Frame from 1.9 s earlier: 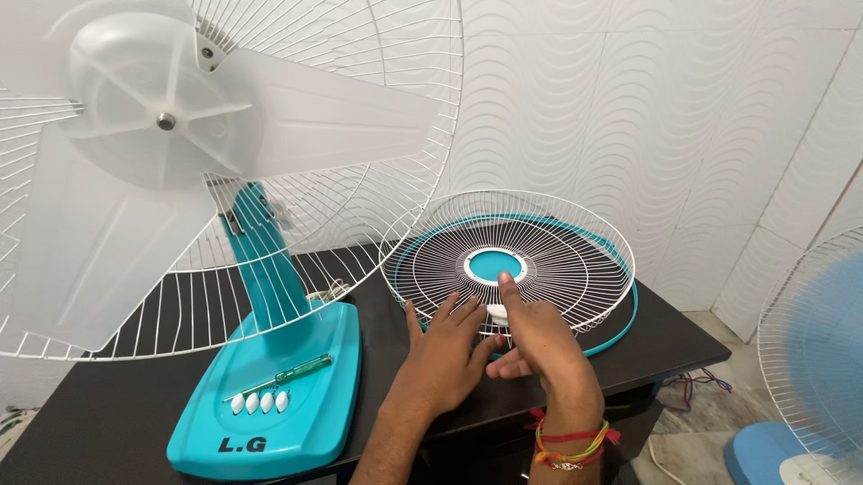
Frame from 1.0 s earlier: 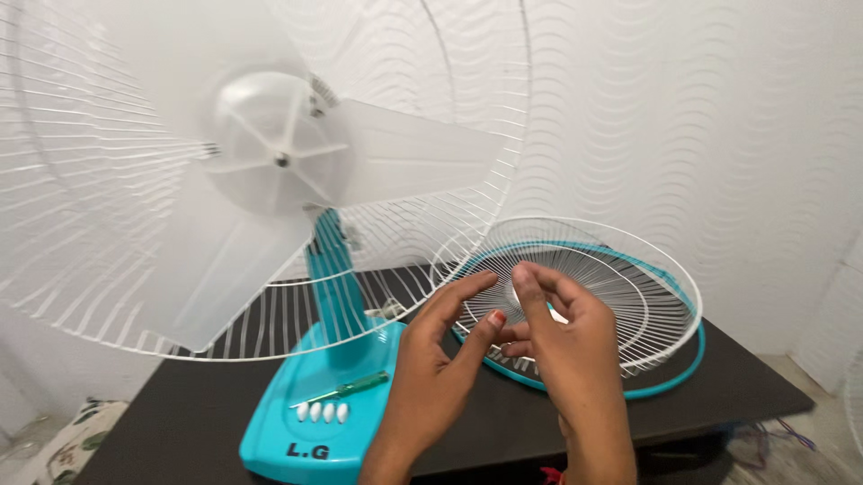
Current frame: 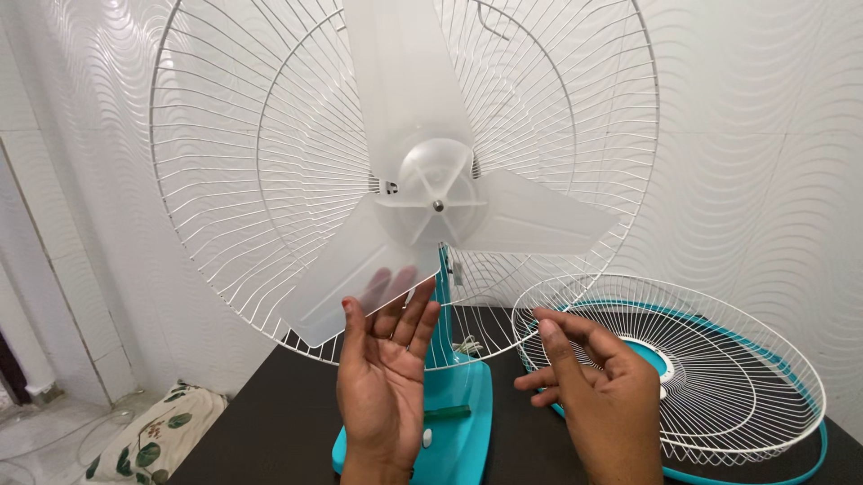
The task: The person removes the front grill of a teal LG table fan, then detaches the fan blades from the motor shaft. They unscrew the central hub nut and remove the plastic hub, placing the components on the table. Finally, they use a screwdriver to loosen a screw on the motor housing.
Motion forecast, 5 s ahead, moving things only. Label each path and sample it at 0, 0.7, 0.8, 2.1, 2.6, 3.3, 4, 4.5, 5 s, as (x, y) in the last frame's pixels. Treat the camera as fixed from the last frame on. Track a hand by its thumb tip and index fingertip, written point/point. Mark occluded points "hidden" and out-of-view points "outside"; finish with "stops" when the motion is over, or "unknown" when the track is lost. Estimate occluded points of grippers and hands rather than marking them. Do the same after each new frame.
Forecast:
left hand: (342, 306)/(387, 275) (278, 323)/(324, 266) (281, 328)/(316, 265) (277, 330)/(330, 318) (290, 334)/(317, 313) (250, 330)/(280, 296) (258, 314)/(284, 290) (248, 320)/(271, 285) (322, 305)/(348, 282)
right hand: (545, 318)/(543, 317) (503, 332)/(524, 294) (496, 334)/(514, 304) (403, 388)/(411, 320) (399, 391)/(401, 328) (533, 326)/(599, 275) (543, 317)/(567, 284) (556, 316)/(556, 299) (480, 346)/(483, 331)

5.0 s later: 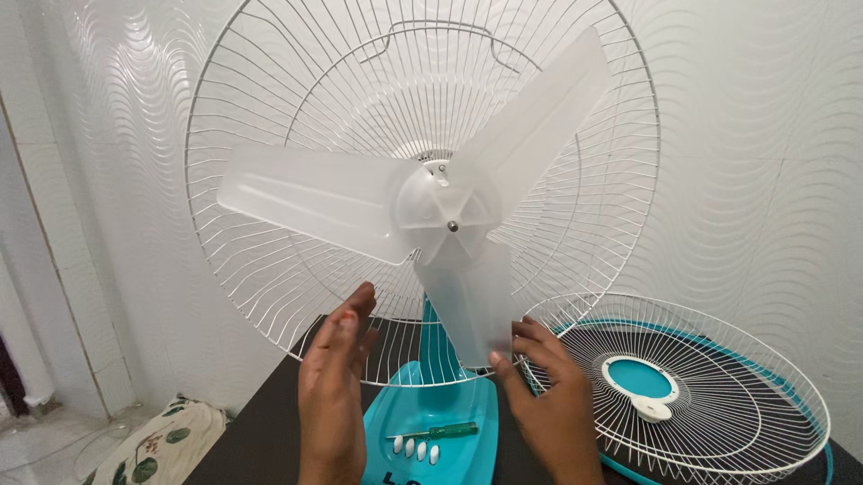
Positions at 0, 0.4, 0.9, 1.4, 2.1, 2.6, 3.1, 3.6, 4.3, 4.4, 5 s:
left hand: (346, 312)/(369, 291) (372, 322)/(380, 309) (301, 329)/(301, 308) (385, 319)/(390, 289) (385, 318)/(396, 295) (378, 316)/(393, 292) (346, 316)/(336, 289) (313, 335)/(244, 322) (323, 327)/(241, 309) (330, 328)/(249, 303) (379, 319)/(376, 293)
right hand: (492, 358)/(495, 344) (434, 388)/(426, 356) (396, 407)/(391, 342) (476, 362)/(522, 293) (444, 375)/(477, 297) (443, 379)/(476, 299) (425, 391)/(452, 310) (395, 404)/(428, 305) (494, 348)/(553, 283) (492, 343)/(548, 287) (448, 342)/(448, 314)

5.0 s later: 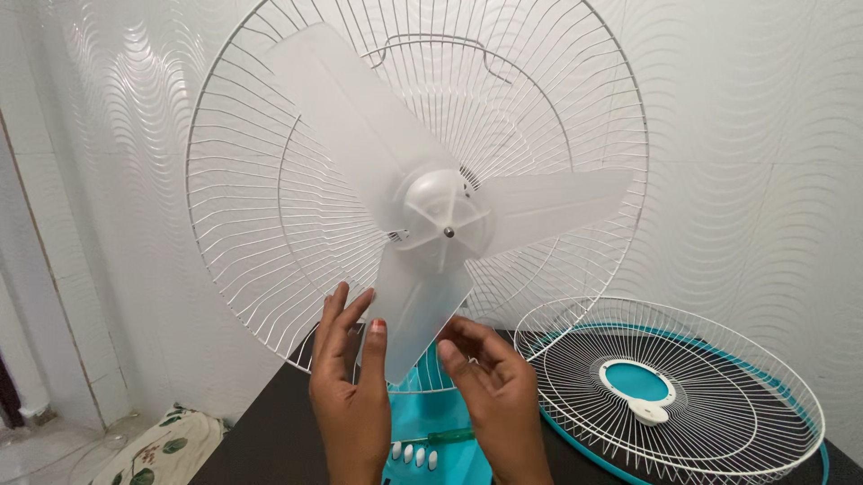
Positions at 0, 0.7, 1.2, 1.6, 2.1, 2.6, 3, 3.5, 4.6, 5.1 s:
left hand: (376, 322)/(373, 296) (373, 324)/(383, 305) (377, 328)/(378, 310) (384, 330)/(386, 318) (386, 326)/(386, 316) (383, 323)/(385, 313) (353, 319)/(343, 302) (301, 325)/(273, 321) (334, 334)/(309, 317) (332, 331)/(325, 314)
right hand: (445, 344)/(444, 316) (453, 262)/(448, 228) (440, 244)/(432, 231) (446, 242)/(428, 232) (450, 247)/(429, 229) (600, 236)/(648, 200) (568, 254)/(527, 165) (539, 302)/(546, 242) (496, 342)/(473, 311) (436, 380)/(436, 317)

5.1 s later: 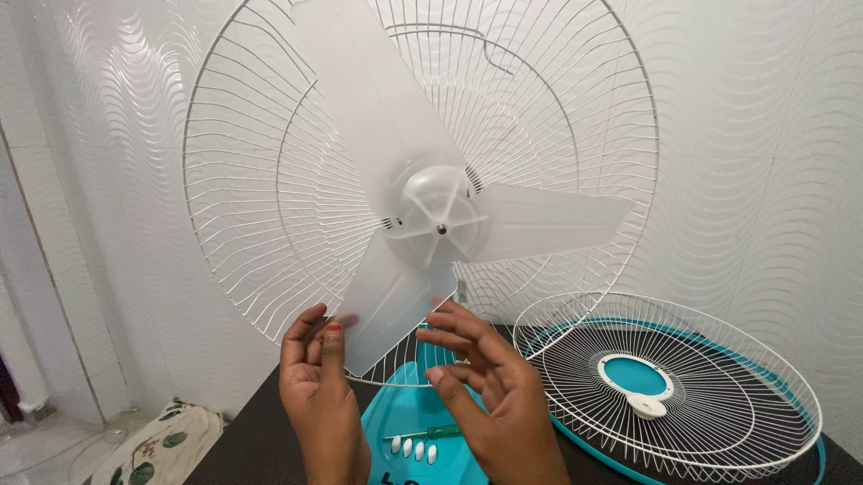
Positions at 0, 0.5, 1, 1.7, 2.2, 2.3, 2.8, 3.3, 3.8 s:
left hand: (330, 328)/(323, 311) (313, 326)/(322, 311) (397, 285)/(404, 265) (451, 233)/(450, 221) (451, 231)/(448, 216) (452, 231)/(448, 218) (451, 233)/(446, 221) (349, 302)/(345, 294) (249, 333)/(255, 305)
right hand: (434, 376)/(434, 313) (389, 411)/(395, 331) (507, 336)/(537, 296) (491, 352)/(493, 319) (486, 353)/(489, 321) (486, 355)/(489, 322) (456, 364)/(461, 333) (409, 397)/(415, 332) (420, 390)/(439, 299)

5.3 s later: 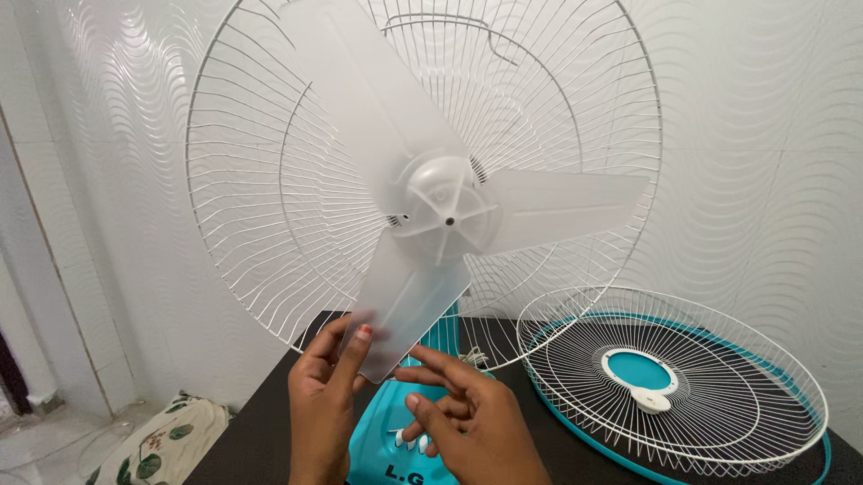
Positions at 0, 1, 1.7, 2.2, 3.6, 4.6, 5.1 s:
left hand: (362, 330)/(373, 318) (293, 330)/(307, 321) (287, 327)/(302, 314) (286, 327)/(289, 312) (389, 343)/(399, 324) (284, 329)/(298, 300) (362, 335)/(368, 306)
right hand: (416, 405)/(417, 348) (557, 331)/(604, 302) (559, 335)/(627, 274) (564, 333)/(613, 286) (433, 424)/(422, 376) (533, 341)/(595, 277) (490, 374)/(495, 355)

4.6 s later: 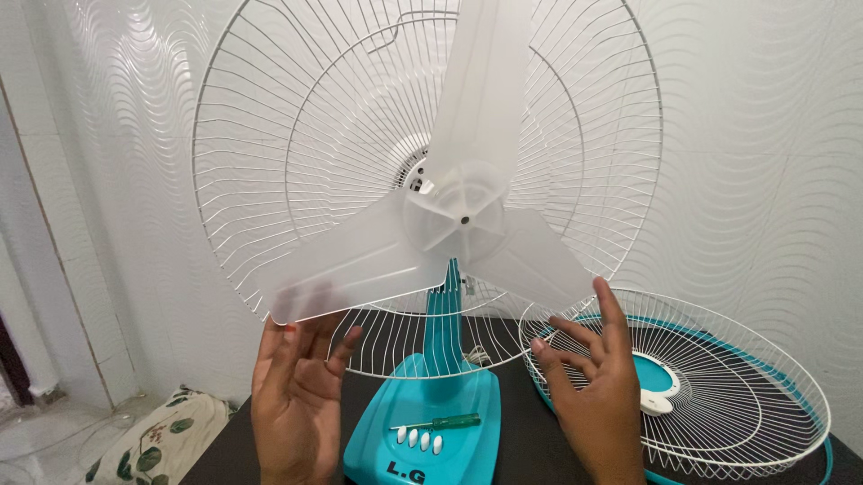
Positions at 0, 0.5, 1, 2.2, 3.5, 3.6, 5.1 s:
left hand: (290, 325)/(304, 296) (368, 333)/(374, 304) (363, 326)/(374, 313) (298, 324)/(303, 298) (292, 330)/(303, 306) (292, 331)/(302, 307) (284, 327)/(291, 306)
right hand: (538, 342)/(602, 279) (494, 375)/(499, 355) (419, 430)/(420, 345) (575, 339)/(630, 287) (595, 338)/(633, 288) (595, 338)/(634, 290) (594, 332)/(645, 290)

